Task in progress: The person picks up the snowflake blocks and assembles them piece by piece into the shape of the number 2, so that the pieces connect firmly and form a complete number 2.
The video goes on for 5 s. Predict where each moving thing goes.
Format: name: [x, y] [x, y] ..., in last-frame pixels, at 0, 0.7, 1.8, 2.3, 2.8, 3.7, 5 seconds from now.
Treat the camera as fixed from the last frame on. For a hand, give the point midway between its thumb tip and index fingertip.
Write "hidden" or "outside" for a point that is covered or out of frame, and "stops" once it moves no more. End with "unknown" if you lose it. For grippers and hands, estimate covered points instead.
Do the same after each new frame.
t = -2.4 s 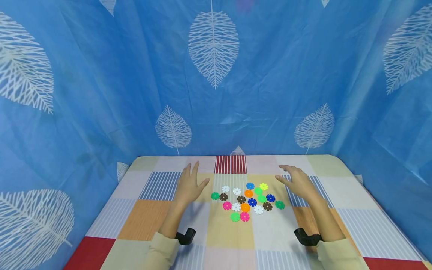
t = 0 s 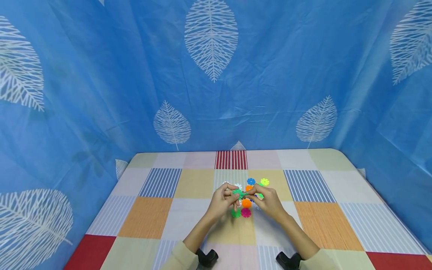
dark green snowflake block: [238, 194] [234, 194] [235, 195] [234, 196] [233, 195] [233, 196] [227, 211]
dark green snowflake block: [245, 195] [239, 195] [242, 195] [240, 196] [239, 197] [239, 197] [230, 206]
white snowflake block: hidden hidden [251, 195] [250, 195] [247, 196] [247, 195] [237, 202]
pink snowflake block: [246, 212] [246, 212] [246, 212] [246, 212] [246, 212] [246, 212] [246, 197]
left hand: [240, 193] [236, 194] [238, 195] [238, 196] [236, 195] [236, 195] [235, 200]

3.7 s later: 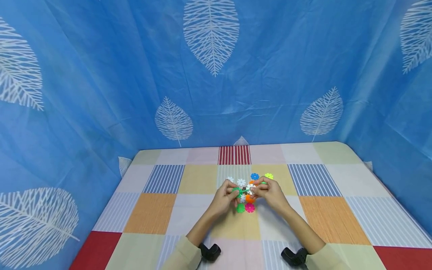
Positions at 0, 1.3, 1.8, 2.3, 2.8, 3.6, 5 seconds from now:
dark green snowflake block: [236, 191] [230, 206] [231, 206] [231, 206] [232, 206] [220, 197] [221, 199]
dark green snowflake block: [242, 192] [234, 202] [234, 201] [234, 201] [235, 201] [221, 190] [222, 192]
white snowflake block: [250, 190] [241, 197] [241, 197] [241, 196] [242, 196] [227, 184] [225, 185]
pink snowflake block: [250, 208] [249, 193] [249, 194] [248, 194] [249, 196] [233, 182] [230, 181]
light green snowflake block: [240, 208] [240, 208] [240, 208] [240, 208] [240, 208] [240, 208] [251, 192]
white snowflake block: [242, 198] [242, 198] [242, 198] [242, 198] [242, 198] [242, 198] [254, 184]
light green snowflake block: [266, 190] [266, 190] [266, 190] [266, 190] [266, 190] [266, 190] [282, 187]
orange snowflake block: [250, 199] [250, 199] [250, 199] [250, 199] [250, 199] [250, 199] [261, 186]
white snowflake block: [242, 182] [242, 182] [242, 182] [242, 182] [242, 182] [242, 182] [252, 172]
pink snowflake block: hidden hidden hidden hidden hidden [232, 197] [245, 180]
brown snowflake block: [246, 190] [246, 190] [246, 190] [246, 190] [246, 190] [246, 190] [257, 174]
light blue snowflake block: [254, 176] [254, 176] [254, 176] [254, 176] [254, 176] [254, 176] [262, 171]
light green snowflake block: [263, 181] [263, 181] [263, 181] [263, 181] [263, 181] [263, 181] [278, 180]
left hand: [240, 190] [239, 195] [239, 195] [239, 195] [241, 195] [227, 183] [228, 183]
right hand: [253, 188] [252, 196] [252, 198] [252, 198] [252, 199] [244, 194] [249, 185]

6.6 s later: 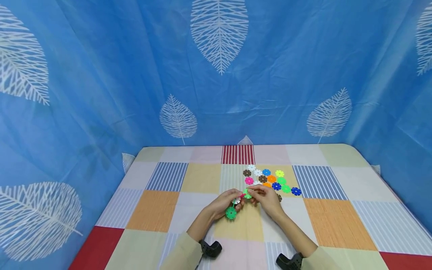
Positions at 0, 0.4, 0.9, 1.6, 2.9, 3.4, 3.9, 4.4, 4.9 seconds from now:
white snowflake block: [257, 184] [257, 184] [254, 193] [249, 193] stops
brown snowflake block: [279, 197] [279, 197] [279, 197] [279, 197] [276, 197] [268, 195] [256, 195] stops
right hand: [250, 190] [256, 191] [254, 193] [250, 196] [277, 198] [271, 194] [257, 193] stops

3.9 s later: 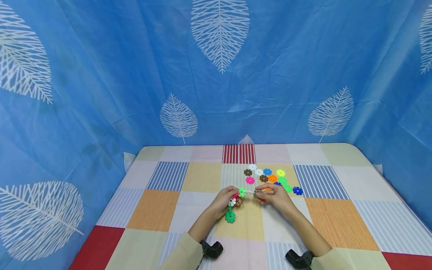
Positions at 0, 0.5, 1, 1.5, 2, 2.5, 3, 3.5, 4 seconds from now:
dark green snowflake block: [230, 217] [230, 217] [230, 217] [230, 218] [232, 218] [242, 224] [243, 229] stops
dark green snowflake block: [231, 209] [230, 209] [231, 209] [232, 211] [233, 210] [238, 218] [238, 223] stops
white snowflake block: [232, 202] [232, 202] [233, 202] [234, 204] [234, 203] [235, 210] [233, 215] stops
pink snowflake block: [236, 197] [236, 196] [237, 196] [238, 199] [238, 198] [237, 203] [234, 208] stops
light green snowflake block: [242, 193] [243, 192] [243, 193] [243, 194] [243, 192] [240, 197] [237, 200] stops
white snowflake block: [249, 192] [249, 193] [249, 193] [250, 195] [250, 191] [246, 192] [241, 195] stops
brown snowflake block: [257, 194] [257, 195] [257, 196] [256, 197] [256, 193] [251, 190] [246, 191] stops
dark blue snowflake block: [298, 191] [298, 191] [298, 191] [298, 191] [298, 191] [298, 191] [299, 190] [300, 189] [256, 191]
right hand: [258, 192] [257, 193] [256, 193] [256, 194] [256, 189] [255, 188] [283, 179] [300, 188] [259, 194]

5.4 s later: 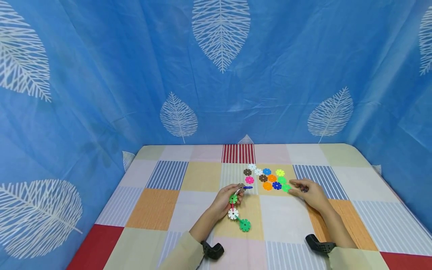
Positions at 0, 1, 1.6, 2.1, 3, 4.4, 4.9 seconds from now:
dark green snowflake block: [245, 225] [245, 228] [243, 230] [253, 227] [264, 230] [260, 232] [260, 233]
dark green snowflake block: [239, 220] [238, 223] [237, 224] [246, 223] [257, 231] [252, 232] [252, 233]
white snowflake block: [233, 214] [232, 216] [231, 218] [239, 219] [249, 231] [245, 232] [244, 232]
pink snowflake block: [233, 207] [232, 210] [231, 210] [236, 212] [243, 224] [239, 225] [239, 226]
light green snowflake block: [234, 200] [233, 201] [233, 203] [235, 203] [237, 218] [233, 218] [233, 219]
white snowflake block: [237, 192] [236, 195] [236, 196] [238, 196] [237, 209] stops
brown snowflake block: [241, 188] [240, 191] [241, 193] [240, 191] [239, 204] stops
dark blue snowflake block: [247, 187] [247, 189] [247, 193] [246, 189] [241, 199] stops
light green snowflake block: [286, 188] [257, 187] [254, 192] [253, 188] [247, 193] stops
orange snowflake block: [267, 186] [267, 186] [267, 186] [267, 186] [267, 186] [254, 193] [253, 195]
right hand: [291, 186] [260, 185] [256, 191] [256, 187] [255, 189] [258, 196] [256, 198]

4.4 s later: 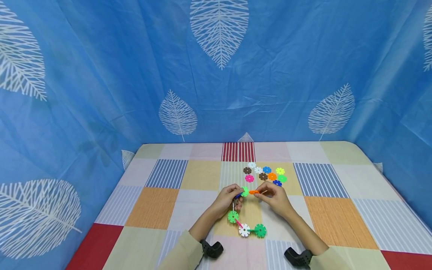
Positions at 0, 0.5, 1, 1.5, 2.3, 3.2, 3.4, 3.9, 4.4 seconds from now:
orange snowflake block: [254, 192] [253, 193] [252, 196] [246, 188] [246, 189] stops
brown snowflake block: [247, 170] [247, 170] [247, 170] [247, 170] hidden [259, 191] [257, 193] stops
orange snowflake block: [272, 177] [272, 177] [272, 177] [272, 177] [287, 183] [295, 189] stops
light blue snowflake block: [267, 170] [267, 170] [267, 170] [267, 170] [280, 176] [287, 182] stops
light green snowflake block: [282, 178] [282, 178] [282, 178] [282, 178] [294, 181] stops
dark blue snowflake block: [277, 183] [277, 183] [277, 183] [277, 183] [290, 191] [298, 197] stops
right hand: [258, 195] [256, 197] [255, 198] [253, 182] [259, 175] [262, 189] [259, 192] [258, 192] [280, 185]

